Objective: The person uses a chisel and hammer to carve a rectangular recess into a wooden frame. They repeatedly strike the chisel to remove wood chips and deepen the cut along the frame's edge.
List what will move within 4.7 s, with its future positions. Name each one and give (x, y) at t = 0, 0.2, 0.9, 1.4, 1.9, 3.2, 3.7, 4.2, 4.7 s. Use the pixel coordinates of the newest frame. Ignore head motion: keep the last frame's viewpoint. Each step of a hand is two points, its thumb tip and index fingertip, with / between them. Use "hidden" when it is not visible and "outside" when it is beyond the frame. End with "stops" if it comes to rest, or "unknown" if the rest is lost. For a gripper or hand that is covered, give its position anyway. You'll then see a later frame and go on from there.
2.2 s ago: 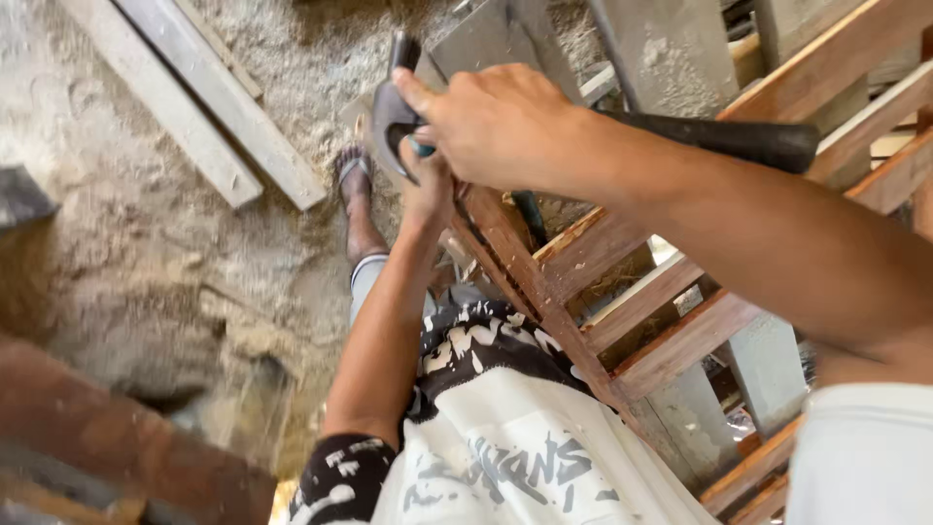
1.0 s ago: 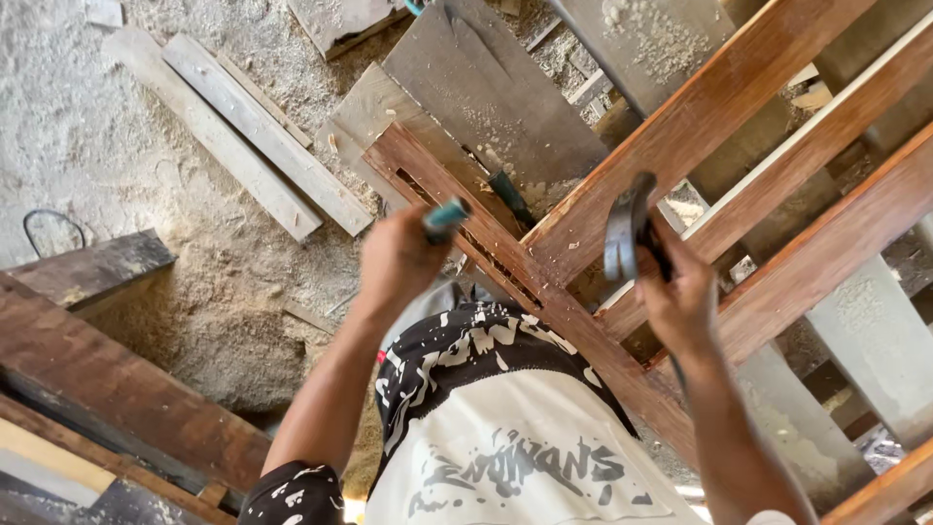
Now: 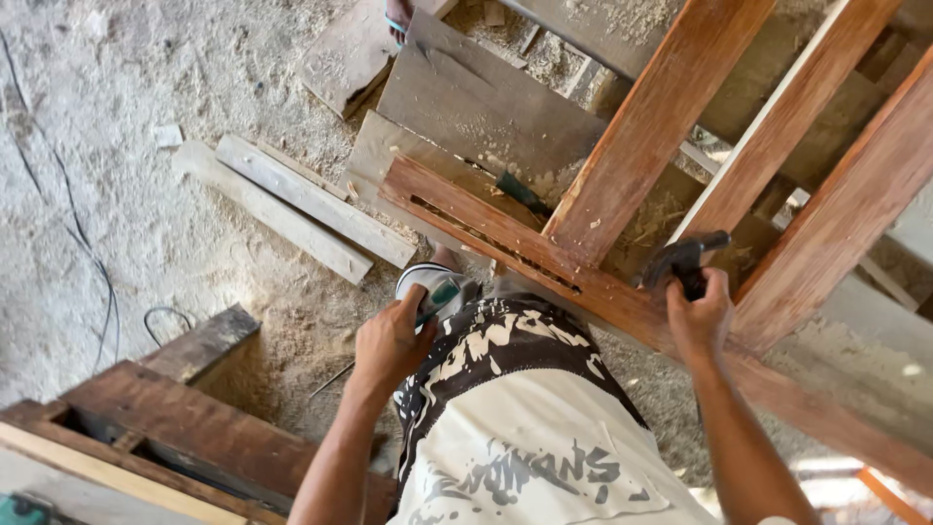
black claw hammer: (690, 270) (688, 268) (640, 345) (631, 443) (608, 415) (594, 420) (608, 432) (624, 433) (613, 429)
teal-handled chisel: (433, 300) (429, 296) (505, 294) (509, 292) (520, 278) (512, 285) (400, 188) (512, 328) (505, 302)
left hand: (436, 318)/(421, 304) (431, 308)/(418, 290) (529, 335)/(530, 307) (527, 320)/(524, 294) (554, 298)/(536, 285) (543, 297)/(532, 287) (440, 220)/(441, 220) (539, 351)/(535, 341) (524, 328)/(525, 311)
right hand: (676, 276)/(695, 270) (675, 276)/(696, 275) (643, 321)/(644, 321) (649, 429)/(643, 411) (636, 417)/(613, 422) (637, 385)/(614, 389) (650, 420)/(621, 413) (661, 430)/(629, 423) (642, 427)/(610, 424)

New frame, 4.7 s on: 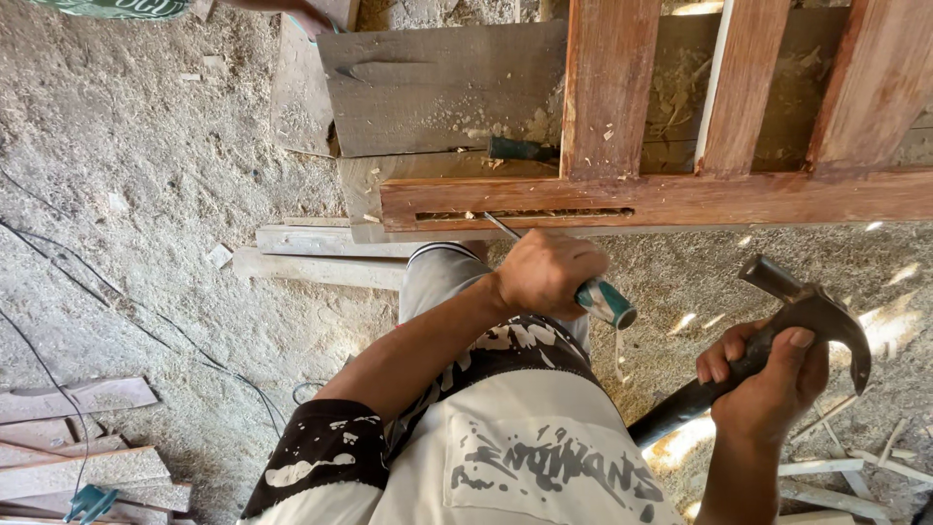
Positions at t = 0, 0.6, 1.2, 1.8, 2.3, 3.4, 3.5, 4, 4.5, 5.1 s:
black claw hammer: (765, 347) (694, 357) (782, 425) (703, 318) (764, 356) (849, 370) (841, 367) (829, 368) (796, 380) (730, 358)
teal-handled chisel: (569, 274) (564, 250) (568, 251) (571, 239) (573, 244) (580, 288) (556, 269) (595, 286) (572, 275) (586, 266)
left hand: (602, 290)/(593, 274) (591, 269)/(582, 255) (600, 267)/(586, 252) (602, 248)/(587, 237) (602, 247)/(598, 238) (620, 311)/(613, 303) (596, 289)/(580, 282) (610, 309)/(608, 288) (596, 290)/(586, 277) (614, 275)/(600, 265)
right hand: (802, 334)/(760, 340) (709, 363)/(694, 359) (793, 380)/(768, 383) (711, 330)/(691, 345) (819, 328)/(772, 335) (905, 360)/(852, 356) (898, 365)/(854, 357) (884, 360)/(838, 356) (842, 374)/(800, 371) (797, 363)/(776, 358)

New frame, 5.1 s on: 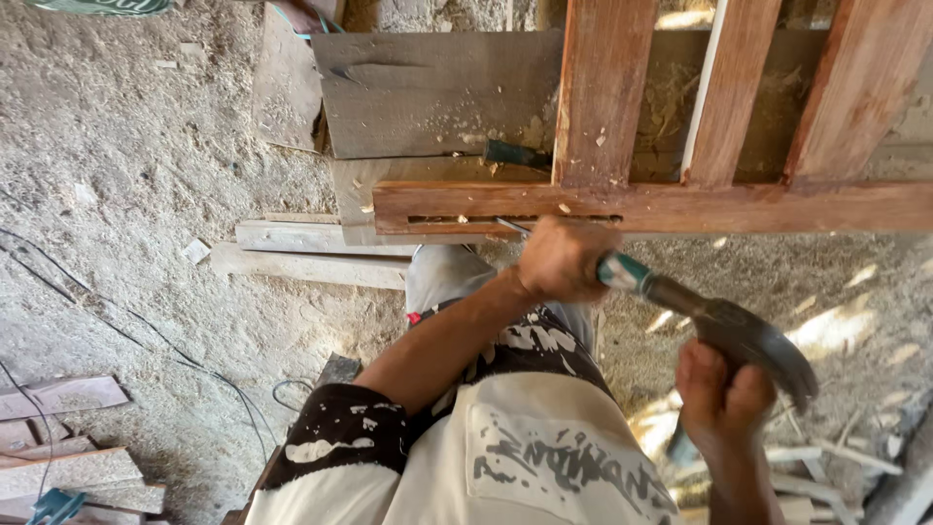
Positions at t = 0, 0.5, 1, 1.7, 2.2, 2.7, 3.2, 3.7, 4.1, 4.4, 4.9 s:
black claw hammer: (729, 347) (737, 375) (760, 367) (816, 390) (809, 387) (803, 395) (771, 395) (762, 419) (745, 457) (730, 411) (780, 457)
teal-handled chisel: (586, 258) (588, 261) (590, 243) (579, 247) (575, 268) (632, 298) (587, 284) (589, 292) (588, 277) stops
left hand: (613, 268)/(600, 257) (610, 270)/(602, 258) (617, 249)/(609, 240) (596, 263)/(598, 252) (603, 262)/(605, 253) (638, 317)/(639, 309) (599, 305)/(606, 295) (596, 313)/(605, 296) (604, 293)/(610, 281) (597, 297)/(607, 279) (607, 289)/(606, 274)
right hand: (796, 351)/(771, 347) (786, 351)/(760, 352) (790, 344)/(768, 339) (864, 375)/(824, 362) (857, 377)/(818, 367) (854, 395)/(813, 381) (815, 396)/(776, 385) (802, 422)/(765, 406) (742, 461)/(717, 431) (747, 421)/(729, 405) (754, 412)/(736, 403)

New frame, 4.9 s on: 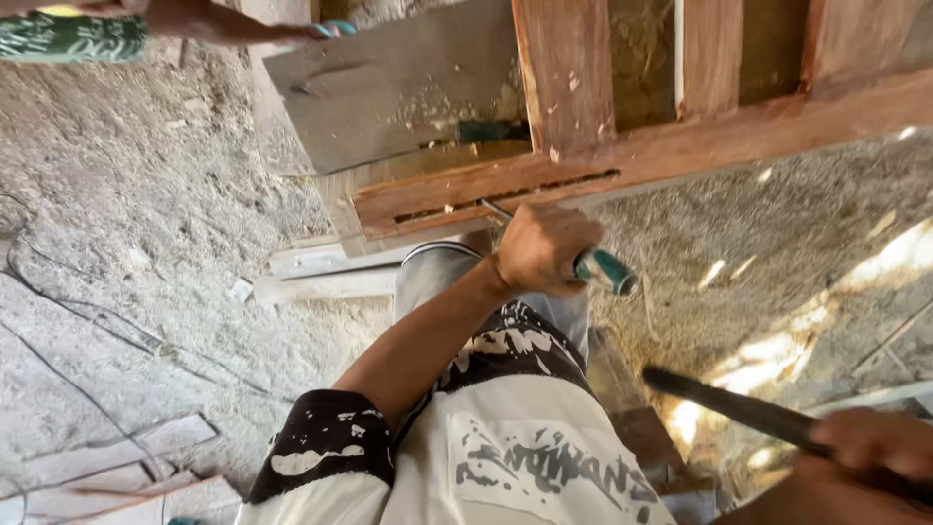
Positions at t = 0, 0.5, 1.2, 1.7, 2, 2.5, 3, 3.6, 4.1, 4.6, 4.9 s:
black claw hammer: (809, 433) (771, 415) (798, 383) outside outside (840, 134) (688, 153) (476, 218) (337, 262) (318, 233) (292, 260)
teal-handled chisel: (569, 254) (575, 250) (576, 232) (576, 280) (567, 251) (473, 396) (356, 307) (378, 271) (411, 255) (409, 245) (395, 242)
left hand: (593, 271)/(587, 256) (596, 264)/(598, 243) (596, 265)/(594, 247) (604, 276)/(607, 260) (583, 253)/(578, 233) (512, 357)/(507, 360) (366, 290)/(343, 294) (390, 247)/(370, 255) (411, 229)/(404, 222) (412, 220)/(400, 222) (410, 224)/(397, 231)
right hand: (775, 386)/(755, 377) (709, 336)/(698, 337) (874, 382)/(835, 380) outside outside (794, 107)/(789, 91) (687, 172)/(684, 147) (472, 242)/(467, 206) (338, 355)/(284, 326) (301, 325)/(286, 284) (270, 339)/(255, 306)

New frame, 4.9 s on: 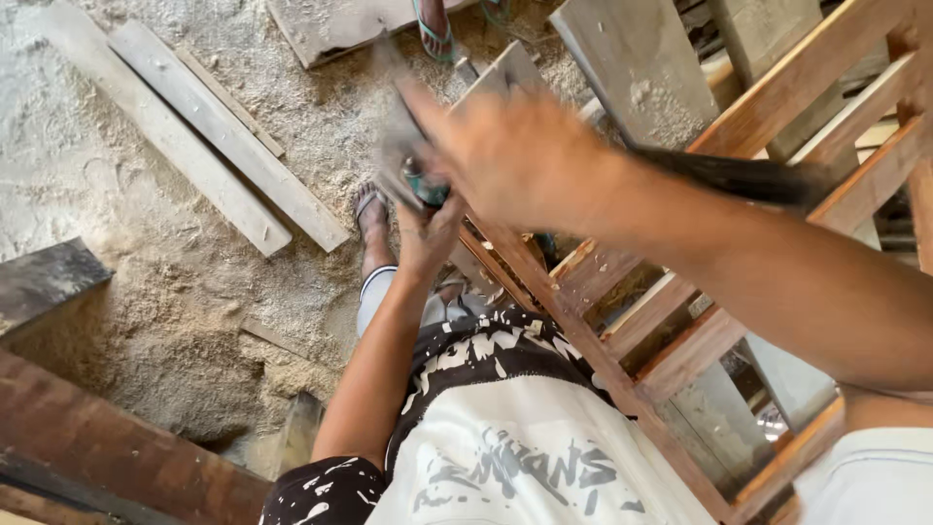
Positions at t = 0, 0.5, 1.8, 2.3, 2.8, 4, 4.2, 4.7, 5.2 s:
black claw hammer: (612, 163) (585, 169) (586, 321) (566, 310) (572, 303) (569, 312) (567, 309) (571, 307) (593, 266)
teal-handled chisel: (429, 185) (424, 188) (401, 213) (415, 227) (408, 250) (403, 217) (382, 209) (436, 270) (418, 251)
left hand: (460, 193)/(450, 184) (462, 189)/(457, 183) (420, 219)/(412, 203) (438, 232)/(439, 233) (438, 259)/(445, 255) (429, 230)/(434, 226) (411, 219)/(412, 211) (460, 271)/(467, 264) (433, 209)/(429, 218)
right hand: (405, 134)/(410, 85) (419, 166)/(417, 110) (582, 330)/(597, 320) (554, 320)/(578, 304) (561, 320)/(581, 304) (555, 328)/(576, 312) (557, 324)/(576, 309) (558, 317)/(579, 296) (587, 286)/(605, 262)

